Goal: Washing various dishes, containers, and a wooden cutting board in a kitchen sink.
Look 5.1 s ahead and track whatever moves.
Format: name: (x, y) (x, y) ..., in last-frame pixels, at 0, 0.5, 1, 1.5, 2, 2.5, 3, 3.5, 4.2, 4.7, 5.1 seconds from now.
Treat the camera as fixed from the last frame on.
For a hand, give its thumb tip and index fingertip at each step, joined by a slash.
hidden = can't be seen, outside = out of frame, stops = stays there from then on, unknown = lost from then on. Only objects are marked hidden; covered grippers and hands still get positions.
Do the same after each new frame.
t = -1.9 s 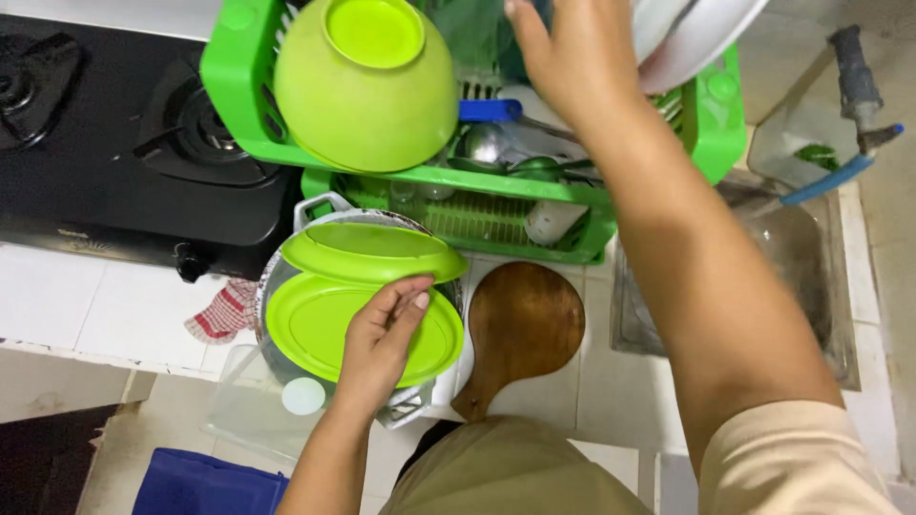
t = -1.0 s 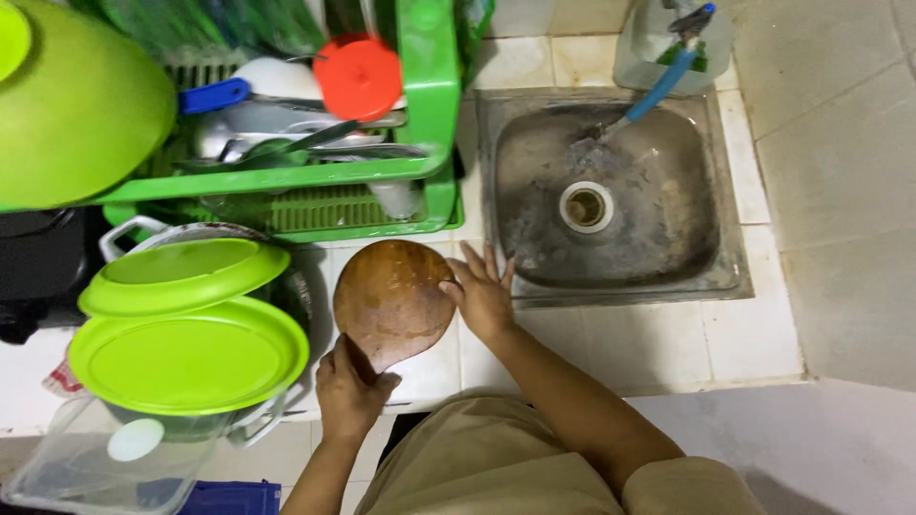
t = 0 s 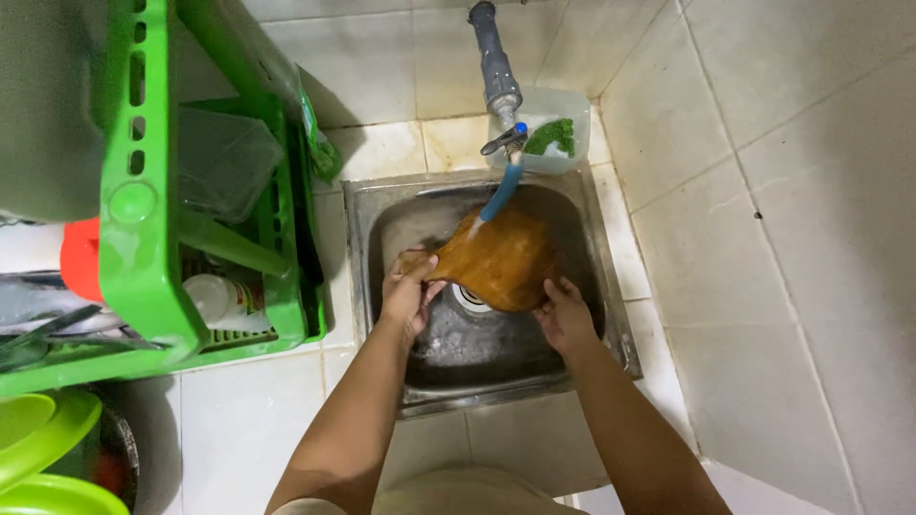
wooden paddle cutting board: (497, 260) (514, 272) (518, 272) (513, 269) (492, 248) (472, 247) (471, 241) (498, 269) (504, 267) (499, 251) (485, 254)
left hand: (436, 259)/(423, 248) (490, 229)/(486, 221) (502, 216)/(511, 227) (475, 212)/(487, 217) (399, 227)/(420, 229) (391, 222)/(413, 223) (380, 218)/(408, 217) (467, 216)/(473, 222) (430, 208)/(478, 219) (410, 209)/(451, 213) (398, 211)/(447, 216)
right hand: (548, 280)/(555, 274) (484, 154)/(496, 126) (486, 162)/(489, 147) (494, 168)/(501, 138) (444, 267)/(452, 224) (463, 215)/(476, 189) (486, 253)/(515, 218) (534, 304)/(542, 281) (463, 226)/(461, 214) (453, 251)/(462, 218) (510, 241)/(534, 218)

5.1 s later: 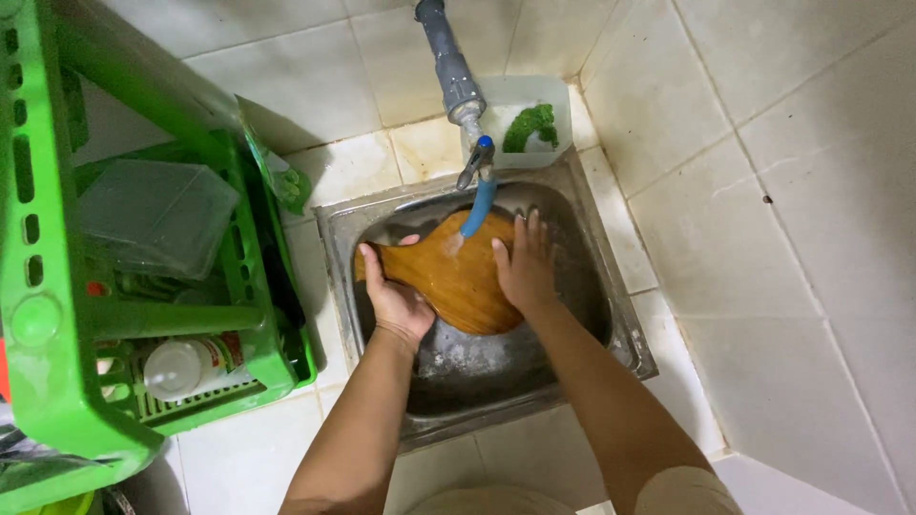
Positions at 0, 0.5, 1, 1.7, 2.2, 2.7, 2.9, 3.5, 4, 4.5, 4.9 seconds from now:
wooden paddle cutting board: (461, 273) (480, 282) (503, 284) (471, 264) (468, 258) (478, 278) (458, 312) (249, 239) (176, 201) (158, 216) (247, 254)
left hand: (358, 245)/(414, 239) (387, 242)/(427, 251) (469, 255)/(456, 259) (373, 274)/(399, 266) (418, 300)/(413, 265) (460, 373)/(435, 298) (418, 353)/(396, 312) (441, 402)/(425, 366) (439, 403)/(420, 370) (440, 404)/(417, 370) (435, 395)/(420, 362)
right hand: (491, 246)/(514, 214) (452, 320)/(445, 268) (536, 251)/(521, 238) (427, 261)/(447, 226) (430, 258)/(439, 220) (464, 293)/(460, 289) (478, 343)/(467, 324) (365, 281)/(291, 237) (289, 219)/(186, 199) (270, 213)/(170, 214) (360, 278)/(269, 242)

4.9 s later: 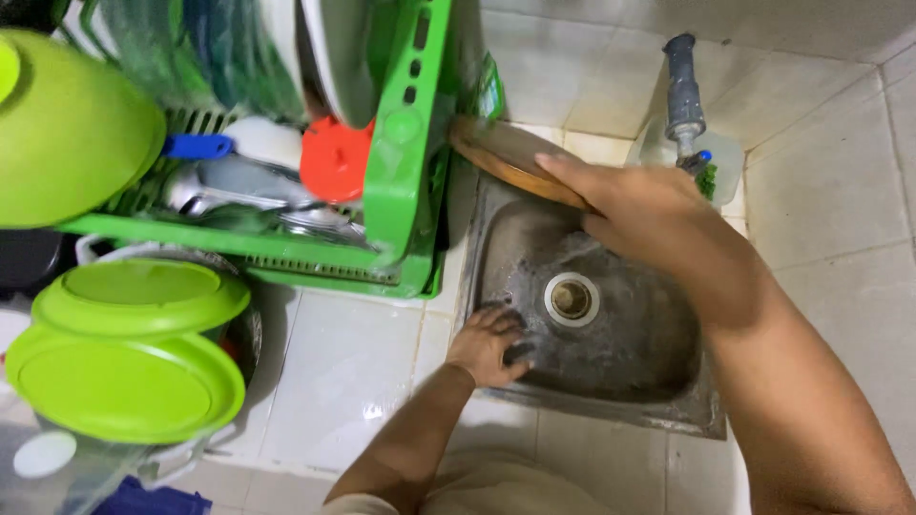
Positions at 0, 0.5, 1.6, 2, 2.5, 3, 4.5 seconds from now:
wooden paddle cutting board: (518, 160) (559, 320) (374, 249) (396, 255) (397, 260) (404, 269) (413, 240)
left hand: (529, 363)/(519, 332) (505, 348)/(507, 326) (394, 303)/(386, 271) (419, 291)/(404, 266) (413, 296)/(386, 265) (471, 321)/(401, 267) (185, 410)/(147, 375)
right hand: (588, 218)/(544, 159) (605, 394)/(590, 331) (386, 288)/(382, 227) (421, 289)/(427, 260) (428, 313)/(453, 262) (608, 248)/(602, 244) (361, 353)/(352, 333)

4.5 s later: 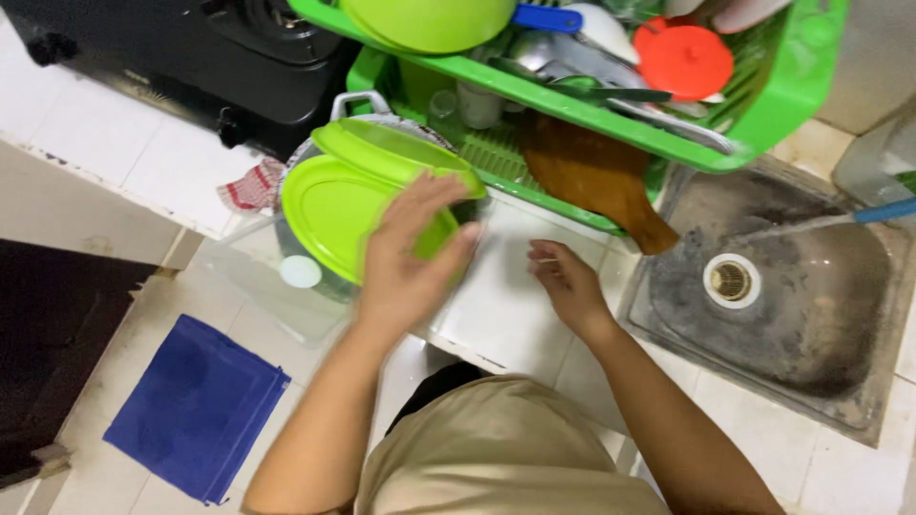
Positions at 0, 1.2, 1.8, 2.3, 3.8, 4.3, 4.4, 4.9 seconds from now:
lime green oval plate: (394, 157) (480, 219) (691, 364) (867, 396) outside (869, 331) (850, 323) (835, 281)
lime green oval plate: (351, 219) (436, 278) (608, 388) (791, 396) (858, 317) (877, 325) stops
metal pot with two handles: (372, 207) (438, 259) (604, 361) (770, 376) (796, 303) stops
clear plastic lid with white round vent: (279, 279) (332, 316) (502, 363) (735, 344) outside stops
left hand: (469, 233)/(456, 192) (270, 247)/(327, 247) (481, 247)/(517, 271) (681, 283)/(687, 294) (770, 299)/(779, 272) (756, 288)/(752, 265) (743, 275)/(730, 269) (802, 219)/(786, 237)
right hand: (536, 270)/(532, 249) (512, 299)/(516, 281) (653, 458)/(658, 431) (769, 458)/(773, 446) outside outside/(914, 366) (898, 370)/(892, 359) (833, 276)/(889, 267)

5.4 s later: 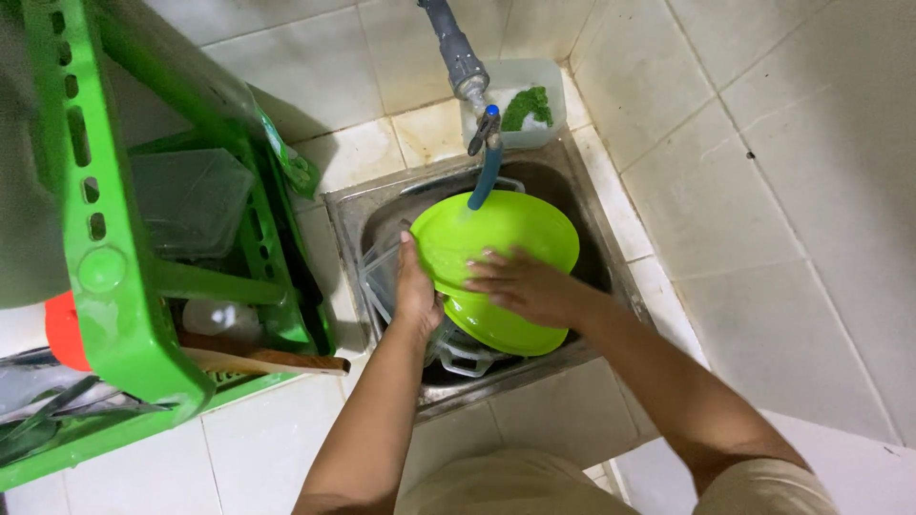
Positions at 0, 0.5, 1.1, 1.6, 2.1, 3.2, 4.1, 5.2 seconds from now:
lime green oval plate: (494, 243) (505, 243) (479, 244) (501, 239) (584, 227) (481, 240) (457, 225) (523, 229)
left hand: (401, 235)/(423, 230) (402, 236)/(431, 233) (393, 238)/(429, 237) (400, 225)/(438, 228) (467, 208)/(487, 215) (406, 232)/(427, 231) (378, 229)/(411, 223) (462, 211)/(439, 199)
right hand: (493, 298)/(469, 275) (432, 260)/(419, 219) (498, 247)/(492, 209) (512, 314)/(474, 275) (644, 231)/(649, 199) (472, 221)/(483, 190) (474, 233)/(490, 195) (568, 212)/(567, 205)

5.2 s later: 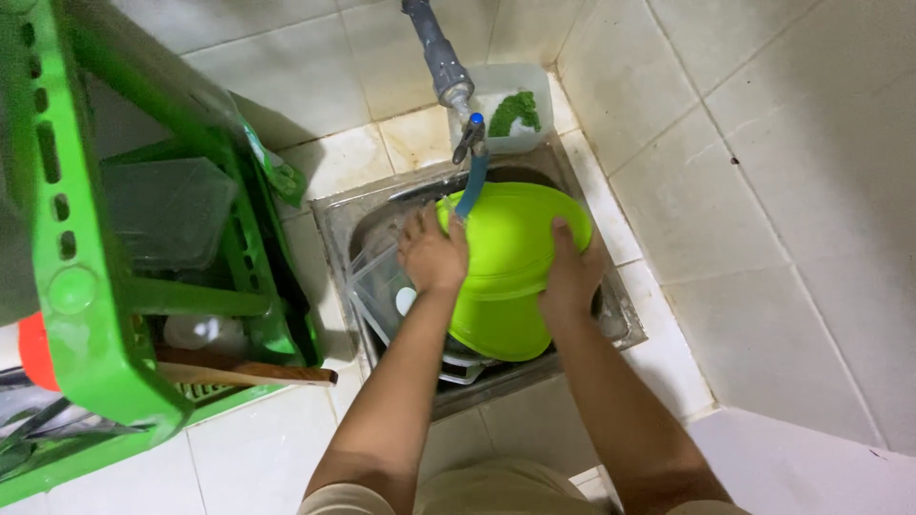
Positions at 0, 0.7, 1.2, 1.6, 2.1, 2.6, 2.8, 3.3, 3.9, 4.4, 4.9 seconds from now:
lime green oval plate: (512, 237) (492, 247) (452, 254) (459, 245) (460, 243) (458, 245) (475, 243) (568, 212) (512, 252) (507, 256) (476, 247)
left hand: (452, 219)/(430, 207) (434, 217)/(433, 215) (378, 239)/(401, 237) (371, 240)/(403, 241) (388, 237)/(415, 233) (388, 239)/(413, 235) (401, 240)/(427, 242) (465, 213)/(476, 213) (446, 223)/(447, 205) (411, 231)/(424, 227) (390, 227)/(408, 221)
right hand: (556, 221)/(557, 213) (565, 219)/(557, 213) (448, 219)/(468, 188) (407, 290)/(395, 257) (446, 236)/(482, 185) (465, 241)/(473, 207) (514, 204)/(530, 173) (640, 156)/(638, 152) (579, 286)/(577, 277) (430, 257)/(425, 211) (522, 273)/(508, 239)

